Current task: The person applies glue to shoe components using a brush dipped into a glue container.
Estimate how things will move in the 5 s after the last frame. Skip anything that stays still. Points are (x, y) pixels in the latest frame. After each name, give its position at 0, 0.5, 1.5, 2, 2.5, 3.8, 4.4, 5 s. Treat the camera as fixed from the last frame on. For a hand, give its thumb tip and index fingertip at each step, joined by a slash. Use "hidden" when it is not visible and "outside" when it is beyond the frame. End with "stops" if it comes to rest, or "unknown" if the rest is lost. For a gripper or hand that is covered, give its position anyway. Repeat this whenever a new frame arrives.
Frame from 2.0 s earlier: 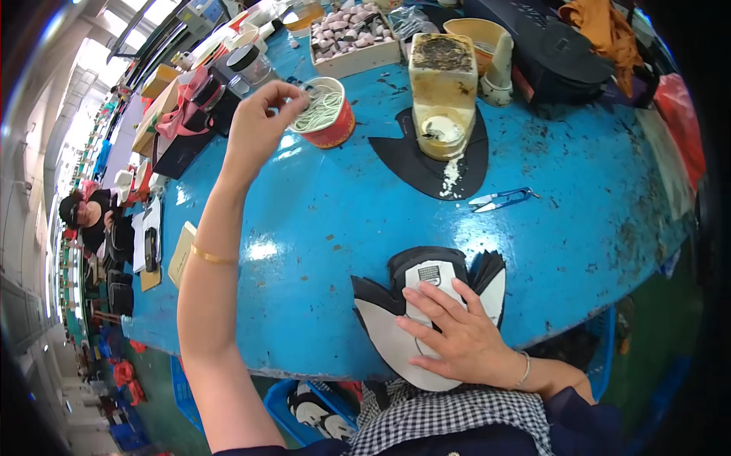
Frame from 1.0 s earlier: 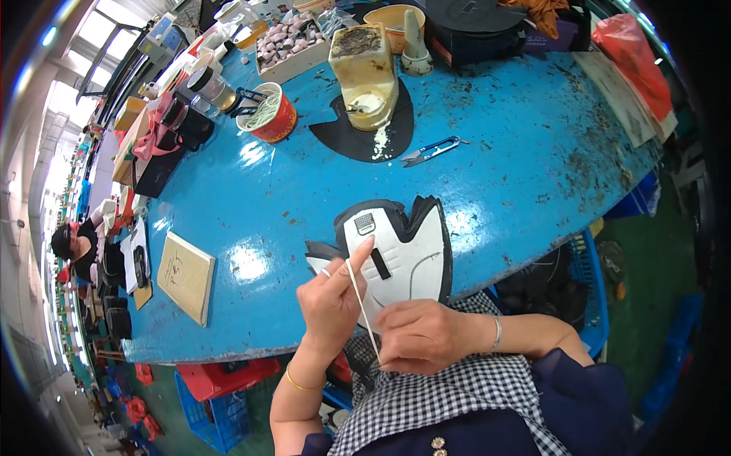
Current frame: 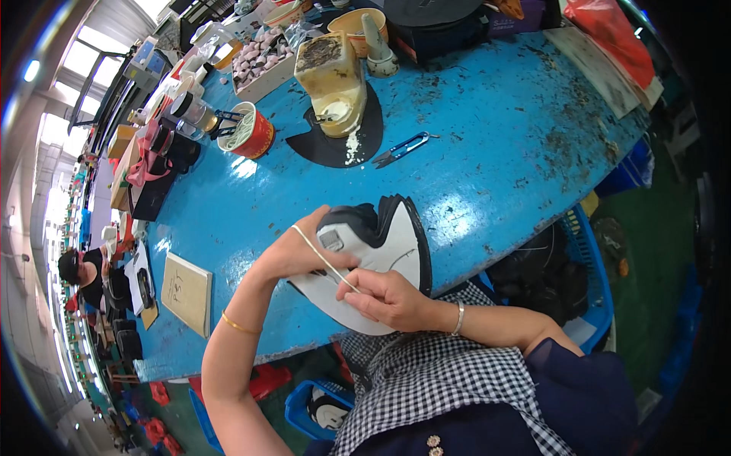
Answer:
white rubber band: (324, 259) (394, 294) hidden hidden hidden hidden hidden hidden
stack of white and black shoe uppers: (371, 256) (379, 328) (336, 408) (336, 443) (315, 421) hidden hidden hidden
stack of white and black shoe uppers: hidden hidden hidden hidden hidden (518, 260) (532, 275) (462, 320)
white rubber band: hidden hidden hidden hidden hidden (505, 265) (536, 273) (467, 331)
left hand: (352, 261)/(341, 222) (361, 371)/(356, 328) (358, 421)/(336, 408) (336, 455)/(339, 447) (344, 363)/(337, 360) (361, 295)/(365, 293) (368, 293)/(370, 287) (420, 330)/(424, 298)
right hand: (350, 298)/(340, 294) (434, 275)/(416, 294) (365, 318)/(355, 321) (337, 278)/(335, 279) (412, 336)/(406, 336) (510, 266)/(531, 252) (550, 281)/(552, 273) (494, 365)/(482, 378)

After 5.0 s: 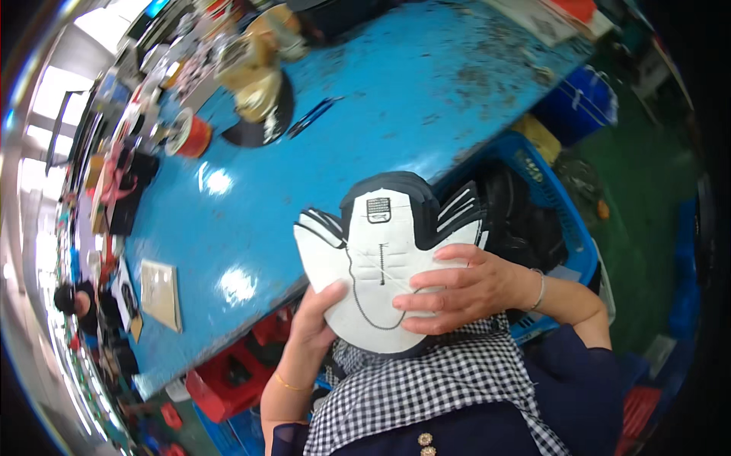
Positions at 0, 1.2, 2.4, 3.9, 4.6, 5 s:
stack of white and black shoe uppers: (383, 264) (278, 304) (287, 206) stops
white rubber band: (394, 277) (243, 227) (218, 158) stops
metal clip glue brush: hidden (233, 112) (233, 112) (242, 100) (265, 184) (268, 199)
white shoe upper: (383, 271) (287, 312) (298, 209) stops
left hand: (336, 280)/(350, 253) (255, 336)/(261, 296) (277, 228)/(250, 223) (318, 271)/(305, 237) (325, 267)/(311, 238) (312, 257)/(309, 234)
right hand: (430, 310)/(412, 323) (242, 194)/(253, 197) (252, 107)/(253, 95) (250, 95)/(244, 87) (285, 190)/(272, 176) (288, 197)/(269, 181)

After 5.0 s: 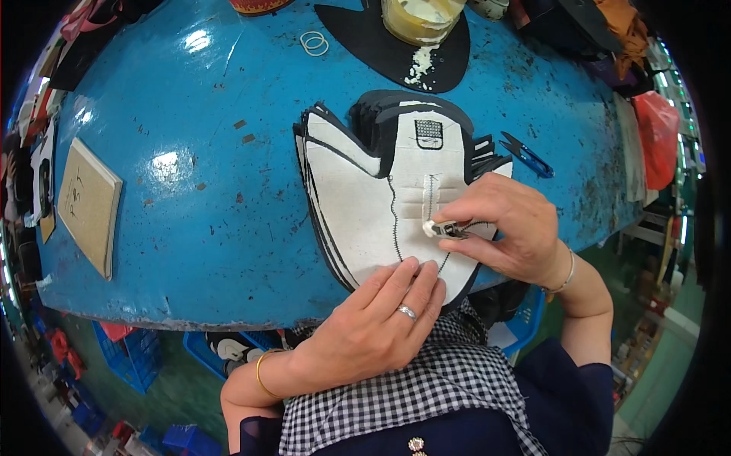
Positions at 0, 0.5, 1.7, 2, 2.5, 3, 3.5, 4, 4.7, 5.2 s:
metal clip glue brush: (443, 229) (429, 4) (435, 218) (525, 134) (435, 199) (440, 215) (443, 5) (465, 122) (432, 222) (459, 188)
white shoe upper: (409, 209) (224, 213) (224, 224) (224, 224) hidden hidden hidden hidden hidden hidden
white shoe upper: hidden (408, 205) (408, 205) (384, 230) (226, 216) (226, 216) (226, 216) hidden hidden hidden
white shoe upper: hidden hidden hidden (406, 203) (406, 203) (406, 203) (283, 247) (226, 219) (226, 219) hidden
white shoe upper: hidden hidden hidden hidden hidden hidden (420, 205) (420, 205) (420, 205) (232, 211)
left hand: (419, 306)/(435, 281) (252, 277)/(230, 264) (407, 288)/(431, 260) (369, 325)/(397, 304) (393, 309)/(402, 274) (407, 294)/(426, 268) (292, 329)/(307, 317) (395, 316)/(414, 280) (400, 291)/(427, 261) (284, 286)/(271, 255)
right hand: (450, 227)/(454, 195) (431, 0)/outside (439, 229)/(443, 208) (533, 131)/(523, 100) (433, 205)/(439, 174) (443, 210)/(450, 185) (441, 1)/outside (465, 119)/(462, 103) (436, 231)/(448, 210) (458, 196)/(466, 171)

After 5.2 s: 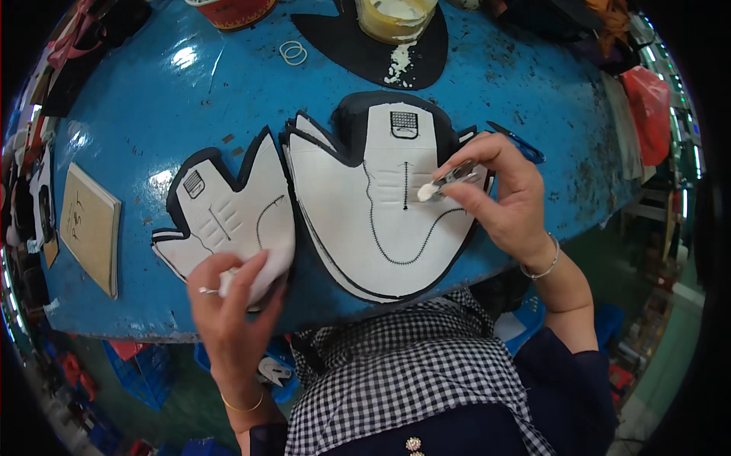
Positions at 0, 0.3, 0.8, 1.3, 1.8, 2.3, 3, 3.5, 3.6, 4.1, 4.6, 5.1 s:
metal clip glue brush: (445, 181) (412, 177) (441, 149) (415, 2) (420, 191) (417, 216) (423, 199) (407, 217) (408, 222) (412, 5) (437, 106) (417, 165)
white shoe upper: (394, 203) (394, 203) (394, 203) (225, 239) (231, 225) (231, 225) hidden hidden hidden hidden hidden hidden
white shoe upper: hidden hidden hidden hidden hidden hidden (388, 204) (388, 204) (388, 204) (216, 216) (223, 213) (223, 213)
left hand: (283, 292)/(267, 262) (399, 307)/(413, 269) (393, 307)/(413, 275) (259, 306)/(258, 285) (401, 306)/(413, 270) (397, 282)/(418, 254) (352, 311)/(361, 276) (386, 302)/(405, 275) (385, 293)/(408, 265) (264, 293)/(256, 272) (402, 307)/(414, 272) (395, 296)/(415, 267)
right hand: (447, 190)/(452, 164) (413, 189)/(421, 164) (439, 155)/(447, 129) (416, 4)/outside (423, 195)/(424, 175) (423, 221)/(425, 201) (419, 212)/(427, 188) (405, 228)/(414, 210) (413, 221)/(420, 201) outside (433, 105)/(437, 92) (414, 181)/(426, 159)

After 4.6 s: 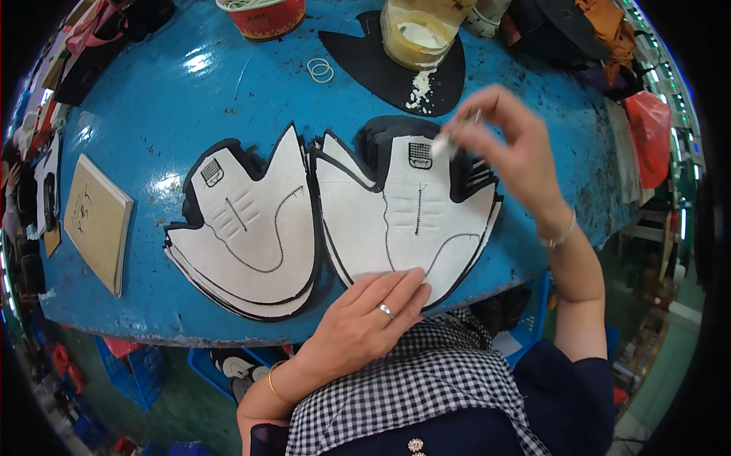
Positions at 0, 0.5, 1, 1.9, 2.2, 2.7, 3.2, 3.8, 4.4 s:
metal clip glue brush: (455, 135) (433, 188) (490, 181) (411, 242) (447, 41) (439, 35) (429, 219) (483, 189) (430, 219)
white shoe upper: (411, 220) (411, 220) (321, 267) (264, 223) (264, 223) hidden hidden hidden hidden
white shoe upper: hidden hidden (431, 201) (431, 201) (423, 238) (264, 238) (264, 238) (264, 238) hidden
white shoe upper: hidden hidden hidden hidden hidden (415, 221) (415, 221) (415, 227) (250, 224)
left hand: (409, 320)/(424, 287) (404, 308)/(425, 282) (344, 341)/(358, 331) (374, 299)/(403, 269) (388, 326)/(428, 290) (343, 322)/(350, 279) (406, 318)/(423, 283) (407, 306)/(435, 278) (373, 320)/(387, 281)
right hand: (451, 134)/(454, 120) (429, 203)/(442, 183) (487, 182)/(496, 162) (413, 242)/(422, 224) (453, 44)/(462, 39) (445, 34)/(456, 32) (430, 221)/(437, 201) (480, 195)/(489, 175) (425, 228)/(433, 208)

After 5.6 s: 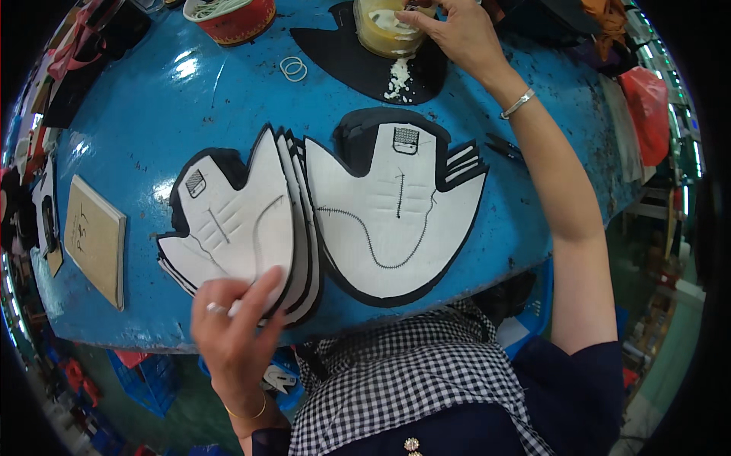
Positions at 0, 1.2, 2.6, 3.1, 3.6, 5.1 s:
metal clip glue brush: (405, 16) (467, 161) (420, 19) (431, 21) (398, 199) (404, 175)
white shoe upper: (395, 211) (394, 221) (241, 233) hidden hidden hidden
white shoe upper: hidden hidden (404, 257) (230, 214) (230, 214) hidden
left hand: (283, 311)/(277, 279) (398, 297)/(418, 269) (370, 340)/(402, 318) (356, 312)/(361, 279) (389, 309)/(404, 276) (380, 298)/(394, 272)
right hand: (409, 14)/(423, 5) (468, 165)/(478, 142) (426, 14)/(430, 13) (436, 22)/(446, 16) (400, 207)/(406, 181) (400, 180)/(410, 162)

